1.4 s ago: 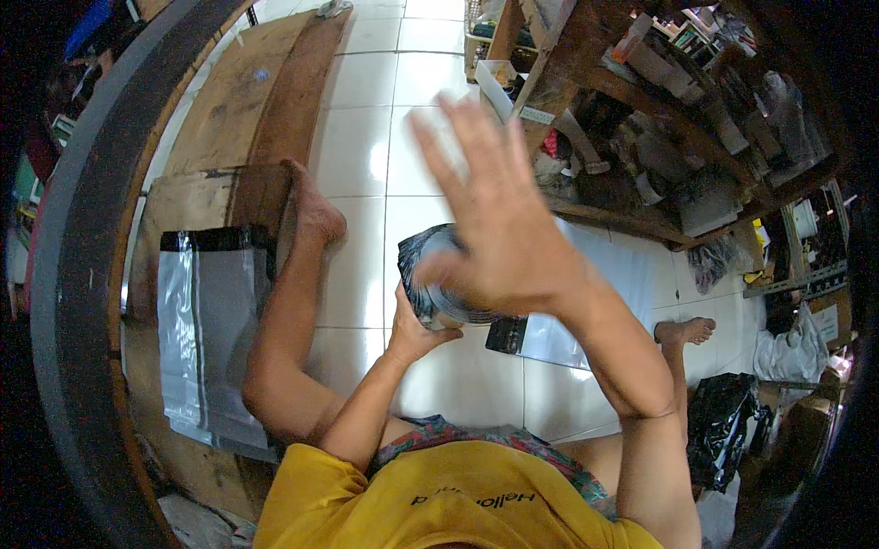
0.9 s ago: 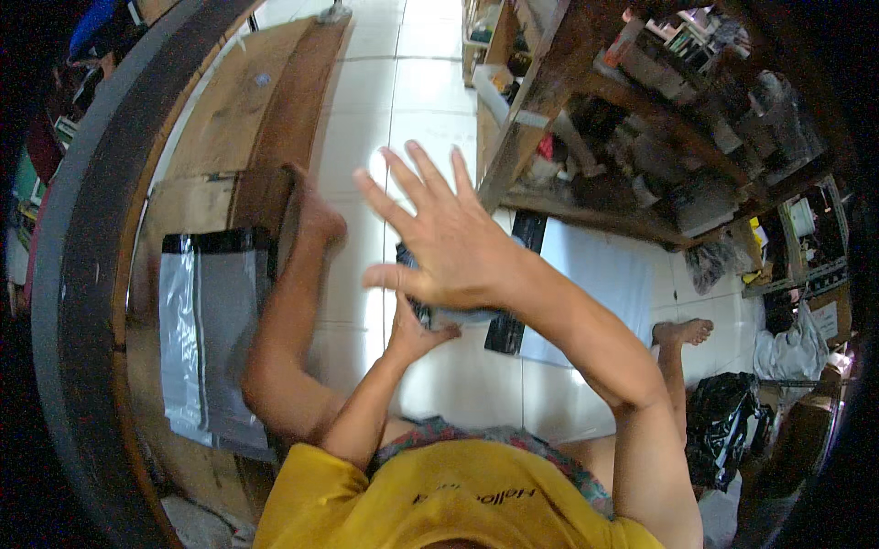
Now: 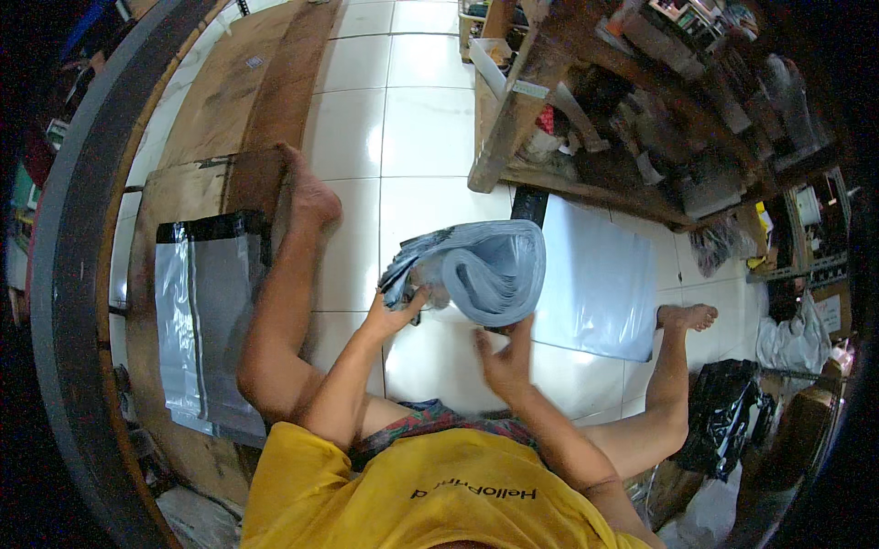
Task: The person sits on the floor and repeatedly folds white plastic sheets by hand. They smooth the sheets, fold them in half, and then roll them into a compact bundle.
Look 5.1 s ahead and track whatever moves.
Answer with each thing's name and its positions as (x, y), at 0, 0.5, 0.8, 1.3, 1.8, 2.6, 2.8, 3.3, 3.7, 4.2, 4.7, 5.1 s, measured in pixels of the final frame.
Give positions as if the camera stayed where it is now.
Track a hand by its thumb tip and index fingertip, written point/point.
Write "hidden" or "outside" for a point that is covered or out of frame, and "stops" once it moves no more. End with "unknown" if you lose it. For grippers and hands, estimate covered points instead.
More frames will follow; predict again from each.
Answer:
stack of white plastic mailer sheets with black edge: (474, 268) (495, 267) (469, 290) (459, 295) (489, 296) (497, 299) (498, 300) (497, 301) (499, 296) (500, 299) stops
left hand: (424, 293)/(420, 277) (450, 318)/(445, 301) (435, 295)/(427, 296) (415, 294)/(413, 293) (397, 288)/(396, 279) (406, 289)/(406, 286) (406, 289)/(404, 286) (414, 290)/(410, 288) (410, 279)/(406, 281) (408, 275)/(397, 270) (408, 277)/(396, 272) (417, 286)/(410, 283)
right hand: (477, 330)/(509, 297) (478, 313)/(497, 295) (503, 295)/(524, 277) (476, 307)/(478, 305) (555, 303)/(573, 289) (482, 317)/(484, 289) (484, 313)/(488, 286) (580, 300)/(586, 286) (579, 302)/(595, 306) (571, 298)/(588, 307) (572, 303)/(592, 307) (577, 305)/(593, 308)

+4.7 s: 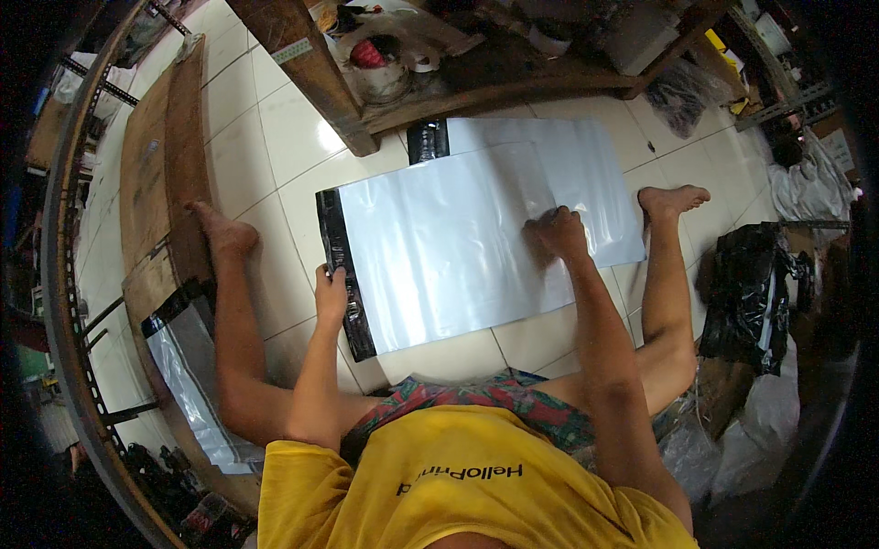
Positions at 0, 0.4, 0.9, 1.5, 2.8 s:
left hand: (344, 266)/(336, 264) (356, 270)/(351, 269) (334, 271)/(307, 261) (334, 277)/(312, 262) (472, 282)/(460, 256)
right hand: (528, 224)/(557, 220) (537, 224)/(560, 219) (524, 236)/(535, 226) (509, 239)/(531, 210) (497, 285)/(507, 241)

